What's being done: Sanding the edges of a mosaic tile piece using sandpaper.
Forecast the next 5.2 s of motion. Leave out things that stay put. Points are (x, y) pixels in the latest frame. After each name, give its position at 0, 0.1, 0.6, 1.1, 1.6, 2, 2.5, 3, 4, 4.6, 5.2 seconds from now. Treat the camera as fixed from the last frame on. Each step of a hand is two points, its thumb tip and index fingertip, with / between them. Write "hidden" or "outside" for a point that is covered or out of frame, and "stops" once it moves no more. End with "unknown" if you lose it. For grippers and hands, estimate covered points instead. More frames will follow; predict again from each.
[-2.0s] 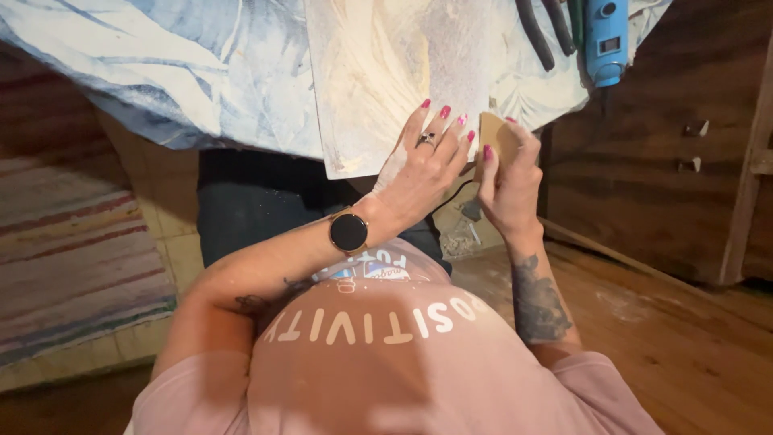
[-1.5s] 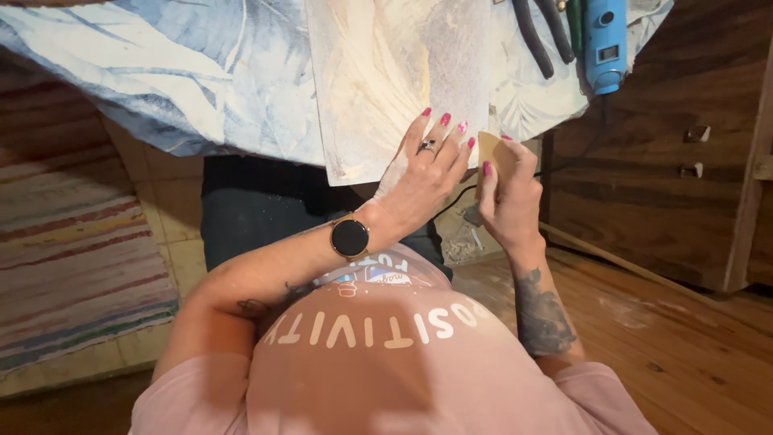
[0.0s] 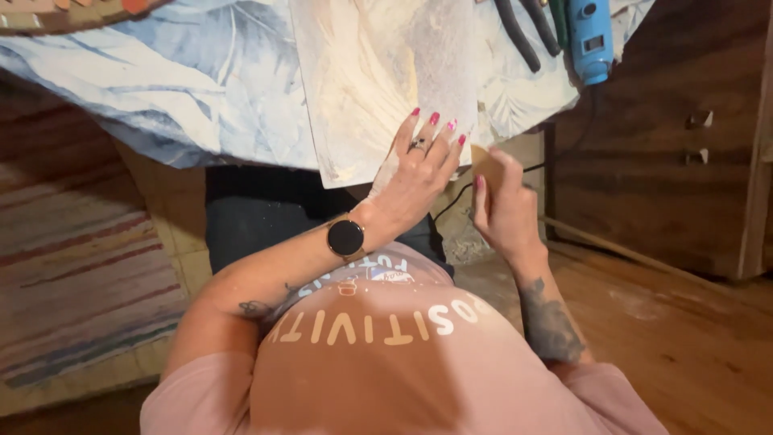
yellow petal-shaped tile: (486, 167) (487, 162) (529, 149) (515, 144) (492, 130) (487, 125) (489, 136) (490, 124) (492, 120) (482, 98) (488, 118)
left hand: (449, 149)/(464, 138) (450, 151)/(466, 139) (452, 158)/(468, 142) (452, 156)/(465, 140) (449, 153)/(465, 140) (449, 152)/(466, 139) (451, 152)/(469, 137) (455, 159)/(472, 141) (469, 169)/(481, 143) (461, 172)/(474, 146) (466, 165)/(478, 141)
right hand: (478, 174)/(494, 144) (484, 170)/(504, 143) (546, 152)/(566, 116) (520, 149)/(541, 113) (494, 133)/(512, 109) (492, 126)/(508, 100) (499, 131)/(512, 111) (504, 120)/(510, 102) (503, 118)/(512, 100) (497, 102)/(501, 83) (504, 118)/(506, 100)

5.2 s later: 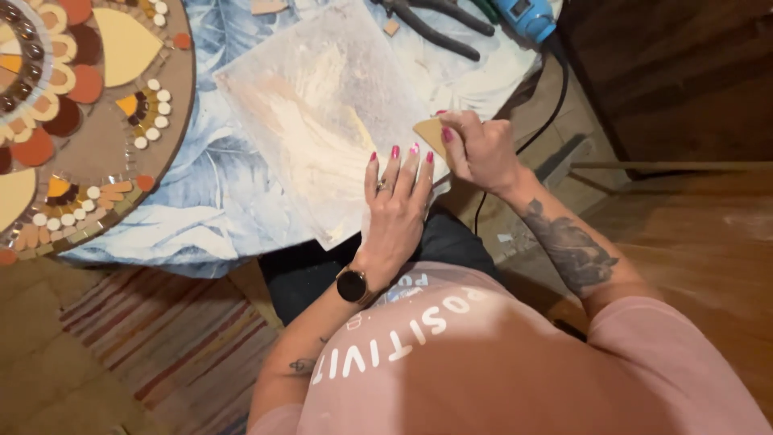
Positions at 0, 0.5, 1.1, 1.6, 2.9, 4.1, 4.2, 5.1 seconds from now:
left hand: (433, 181)/(434, 157) (436, 184)/(436, 159) (432, 181)/(431, 158) (437, 185)/(436, 159) (423, 180)/(425, 143) (439, 177)/(440, 153) (437, 175)/(439, 154) (433, 170)/(433, 150)

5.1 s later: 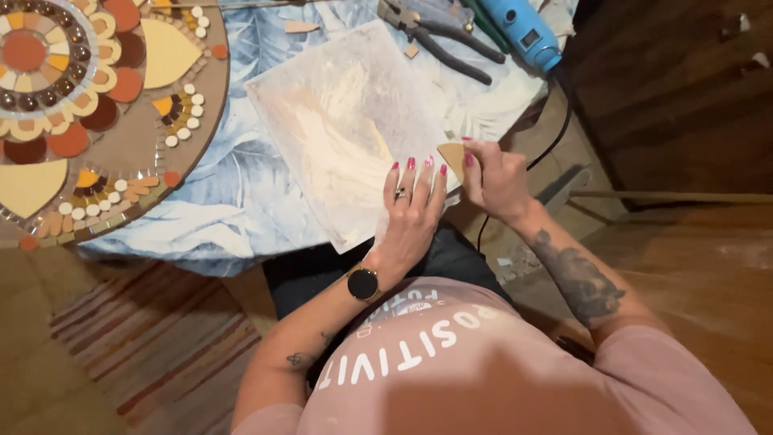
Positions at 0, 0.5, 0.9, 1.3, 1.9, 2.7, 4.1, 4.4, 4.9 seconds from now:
yellow petal-shaped tile: (454, 158) (441, 149) (438, 150) (464, 176) (441, 160) (455, 181) (327, 121) (281, 163) (242, 190)
left hand: (443, 189)/(444, 171) (441, 191)/(443, 171) (441, 193)/(443, 174) (438, 191)/(439, 172) (443, 192)/(438, 173) (439, 191)/(435, 173) (352, 221)/(275, 146) (272, 221)/(274, 185) (196, 239)/(229, 203)
right hand: (467, 156)/(464, 146) (458, 148)/(455, 135) (453, 150)/(451, 136) (477, 175)/(475, 160) (451, 159)/(451, 146) (463, 182)/(466, 168) (350, 126)/(359, 93) (299, 165)/(310, 134) (272, 181)/(283, 129)

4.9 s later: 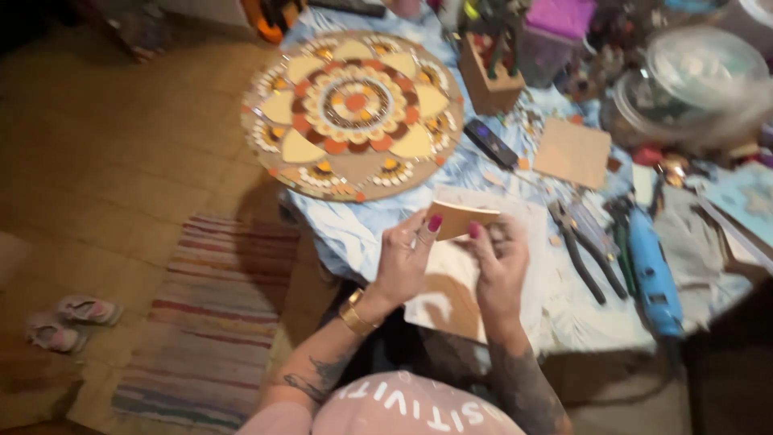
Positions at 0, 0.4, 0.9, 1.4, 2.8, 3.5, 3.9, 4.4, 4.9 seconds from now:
yellow petal-shaped tile: (459, 221) (429, 233) (431, 233) (422, 237) (442, 247) (441, 248) (442, 249) (457, 256) (463, 264)
left hand: (438, 220)/(453, 221) (436, 224)/(447, 242) (421, 229)/(434, 231) (440, 230)/(422, 234) (432, 243)/(430, 256) (425, 241)/(428, 255) (426, 242)/(430, 258) (447, 250)/(449, 264) (451, 254)/(454, 272)
right hand: (470, 230)/(492, 214) (415, 237)/(437, 182) (454, 233)/(452, 211) (449, 243)/(450, 238) (470, 231)/(465, 239) (501, 233)/(480, 246) (500, 235)/(479, 247) (507, 244)/(486, 259) (502, 267)/(490, 269)

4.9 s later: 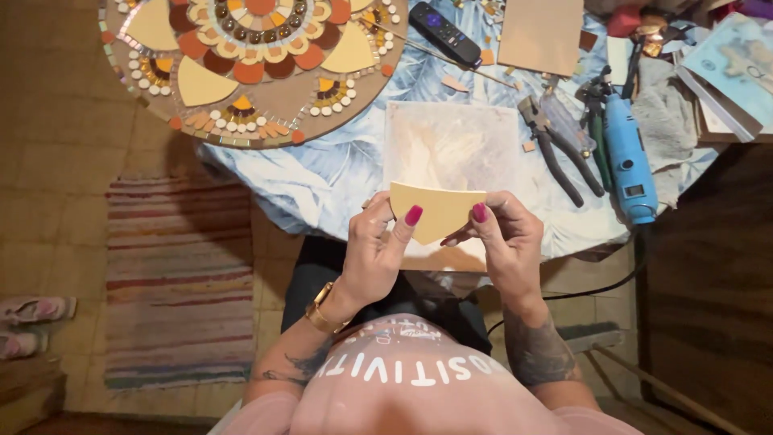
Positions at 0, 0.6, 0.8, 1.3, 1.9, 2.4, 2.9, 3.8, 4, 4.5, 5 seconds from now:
yellow petal-shaped tile: (434, 213) (427, 218) (430, 219) (555, 260) (545, 267) (540, 257) stops
left hand: (417, 209)/(424, 227) (411, 216)/(418, 230) (415, 217)/(423, 227) (484, 279)/(494, 255) (515, 266)/(529, 245) (521, 258)/(528, 244) stops
right hand: (481, 206)/(466, 207) (469, 213)/(459, 216) (467, 217)/(461, 215) (546, 256)/(565, 232) (537, 267)/(550, 254) (534, 262)/(544, 254) (538, 265)/(542, 259) stops

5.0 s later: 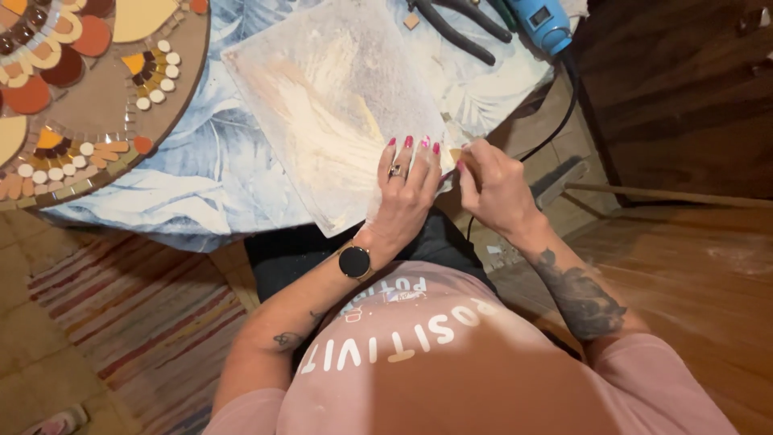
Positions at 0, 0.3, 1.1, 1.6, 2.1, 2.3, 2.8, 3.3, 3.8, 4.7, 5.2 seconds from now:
yellow petal-shaped tile: (459, 156) (461, 155) (464, 157) (460, 154) (500, 175) (504, 180) (480, 168) (455, 150) (453, 151) (459, 159) (457, 158)
right hand: (461, 162)/(466, 155) (462, 161)/(467, 153) (463, 165)/(469, 153) (462, 161)/(465, 150) (481, 164)/(492, 144) (498, 173)/(509, 151) (466, 164)/(479, 147) (463, 163)/(461, 152) (460, 166)/(457, 154) (466, 167)/(462, 156) (459, 163)/(463, 150)

